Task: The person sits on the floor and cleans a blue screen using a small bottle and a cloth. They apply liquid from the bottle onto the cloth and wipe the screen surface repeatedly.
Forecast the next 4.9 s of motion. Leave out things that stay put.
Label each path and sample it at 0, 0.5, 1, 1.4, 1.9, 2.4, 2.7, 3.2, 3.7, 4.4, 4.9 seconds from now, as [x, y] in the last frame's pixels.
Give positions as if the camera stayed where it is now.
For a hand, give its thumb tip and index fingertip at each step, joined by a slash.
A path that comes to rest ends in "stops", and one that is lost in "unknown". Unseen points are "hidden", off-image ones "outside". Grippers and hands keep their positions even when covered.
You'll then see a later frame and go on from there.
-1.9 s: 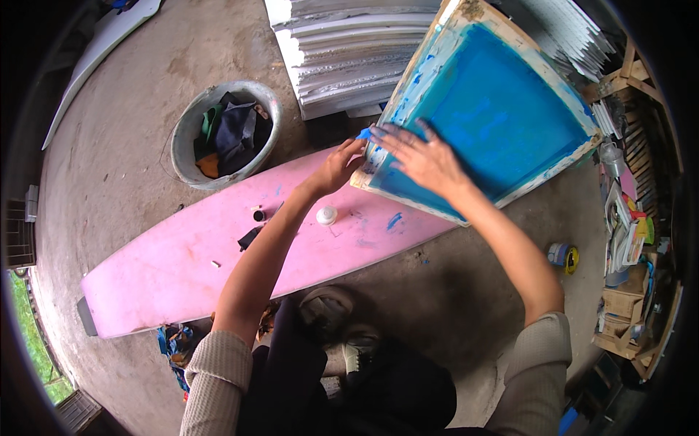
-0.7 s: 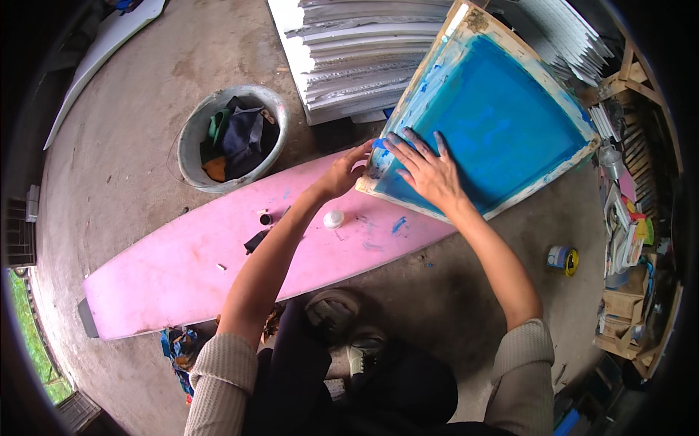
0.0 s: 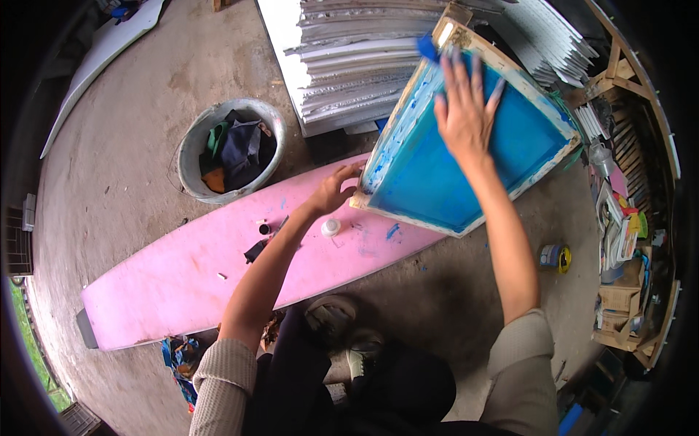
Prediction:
small blue cloth: [428, 49] [378, 134] [356, 226] stops
black cloth scrap: [256, 251] [256, 251] [264, 243] [255, 253] [383, 179] [446, 65] [399, 132] [423, 93] [395, 149] [368, 174] [438, 64]
left hand: [352, 189]/[365, 161] [335, 198]/[352, 181] [281, 250]/[270, 233] [259, 253]/[254, 243] [338, 182]/[334, 169] [369, 166]/[372, 155] [364, 163]/[367, 154] [368, 161]/[367, 156] [366, 165]/[367, 160] [354, 166]/[357, 156] [400, 100]/[400, 106]
right hand: [436, 95]/[441, 57] [391, 168]/[379, 143] [369, 230]/[357, 216] [392, 208]/[385, 195] [396, 155]/[404, 149] [438, 85]/[447, 56] [421, 145]/[399, 129] [438, 117]/[419, 93] [418, 165]/[394, 147] [383, 186]/[368, 165] [428, 89]/[441, 50]

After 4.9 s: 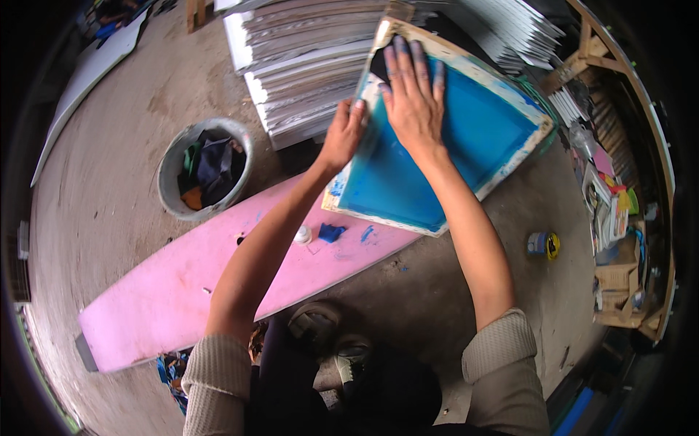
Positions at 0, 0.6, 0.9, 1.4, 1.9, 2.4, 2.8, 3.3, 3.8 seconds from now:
black cloth scrap: [381, 62] [515, 100] [466, 71] [448, 57] [435, 53] [348, 189] [350, 202] [373, 236] [373, 236]
left hand: [355, 104]/[358, 110] [351, 105]/[353, 116] [343, 106]/[346, 116] [347, 108]/[351, 112] [358, 123]/[358, 112] [326, 168]/[340, 164] [305, 185]/[322, 182] [316, 248]/[305, 221] [314, 253]/[310, 232]
right hand: [380, 90]/[385, 49] [484, 102]/[519, 90] [438, 89]/[470, 62] [421, 79]/[454, 46] [392, 80]/[437, 44] [372, 198]/[350, 185] [364, 225]/[351, 208] [335, 234]/[337, 225] [342, 226]/[341, 220]

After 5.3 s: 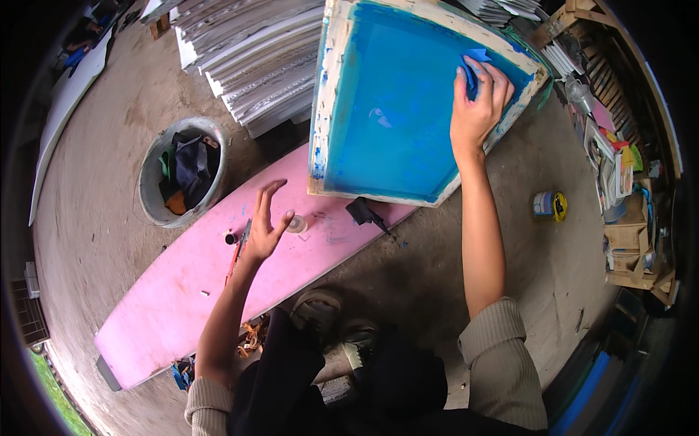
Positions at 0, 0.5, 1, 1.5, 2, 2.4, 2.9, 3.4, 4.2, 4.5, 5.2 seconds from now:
small blue cloth: [475, 65] [463, 66] [455, 47] [422, 44] [386, 89] [362, 122] [393, 119] [406, 122] hidden hidden [415, 97]
left hand: [293, 214]/[283, 182] [316, 176]/[303, 133] [314, 176]/[303, 133] [317, 177]/[317, 139] [315, 176]/[316, 138] [314, 176]/[316, 139] [316, 176]/[314, 138] [316, 176]/[312, 140] [315, 178]/[307, 138] [308, 183]/[309, 141] [310, 184]/[311, 138]
right hand: [460, 71]/[466, 61] [416, 110]/[431, 71] [408, 100]/[418, 59] [404, 89]/[405, 53] [403, 93]/[392, 63] [387, 144]/[368, 122] [393, 166]/[383, 129] [409, 156]/[397, 130] [390, 105]/[389, 76] [422, 83]/[446, 56] [419, 131]/[409, 106]

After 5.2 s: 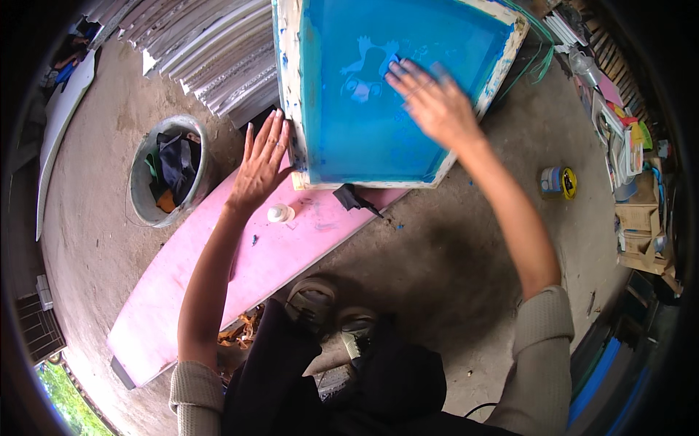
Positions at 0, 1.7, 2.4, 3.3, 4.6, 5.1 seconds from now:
small blue cloth: [393, 65] [315, 189] stops
black cloth scrap: [351, 198] hidden hidden [413, 44] [376, 52] [351, 56]
left hand: [294, 169]/[288, 121] [312, 172]/[310, 128] [309, 170]/[308, 124] [308, 176]/[302, 125] [299, 181]/[301, 126] [290, 169]/[296, 134]
right hand: [406, 104]/[390, 76] [363, 85]/[370, 45] [338, 132]/[322, 93] [389, 77]/[405, 37] [349, 91]/[378, 47] [312, 97]/[318, 52]

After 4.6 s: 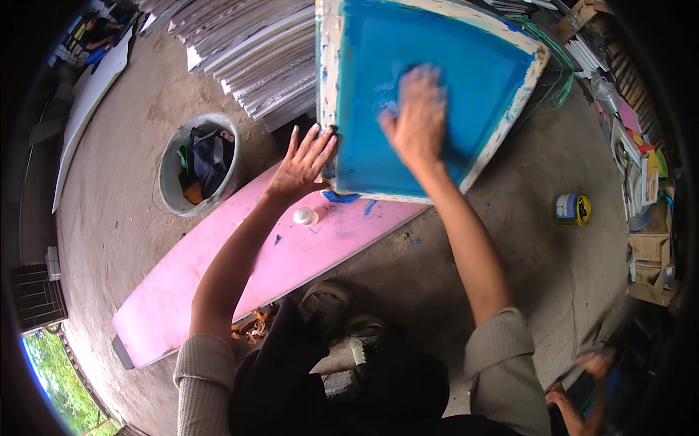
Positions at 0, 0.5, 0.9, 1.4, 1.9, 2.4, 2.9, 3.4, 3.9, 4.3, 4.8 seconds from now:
small blue cloth: [341, 197] [341, 197] [341, 197] [341, 197] [348, 195] [345, 208] [340, 211] [339, 212] [342, 215] [350, 211] [340, 214]
black cloth scrap: [410, 74] [390, 76] [374, 78] [370, 221] [364, 233] stops
left hand: [328, 189]/[335, 137] [321, 177]/[330, 144] [303, 193]/[308, 180] [303, 228]/[301, 206] [326, 231]/[317, 205] [313, 234]/[308, 211] [317, 232]/[310, 213] [315, 229]/[310, 214] [319, 230]/[316, 211] stops
right hand: [382, 108]/[412, 69] [348, 111]/[356, 69] [372, 123]/[369, 89] [373, 231]/[366, 209] [359, 201]/[362, 191] [350, 206]/[354, 192] [346, 206]/[348, 197] [348, 209]/[350, 201] [350, 207]/[351, 204] [355, 204]/[356, 196] [346, 208]/[347, 201]

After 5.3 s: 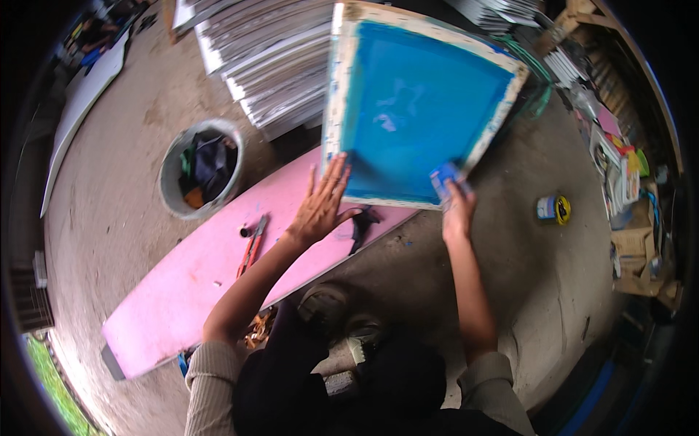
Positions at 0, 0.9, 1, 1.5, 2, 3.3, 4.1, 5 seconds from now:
small blue cloth: [446, 179] [441, 152] [440, 149] [471, 116] [508, 78] [471, 76] hidden hidden
right hand: [447, 180]/[447, 169] [425, 113]/[469, 95] [400, 172]/[429, 147] [434, 109]/[474, 97] [445, 83]/[490, 67] [443, 104]/[462, 74] [437, 123]/[440, 93] [445, 107]/[489, 102]

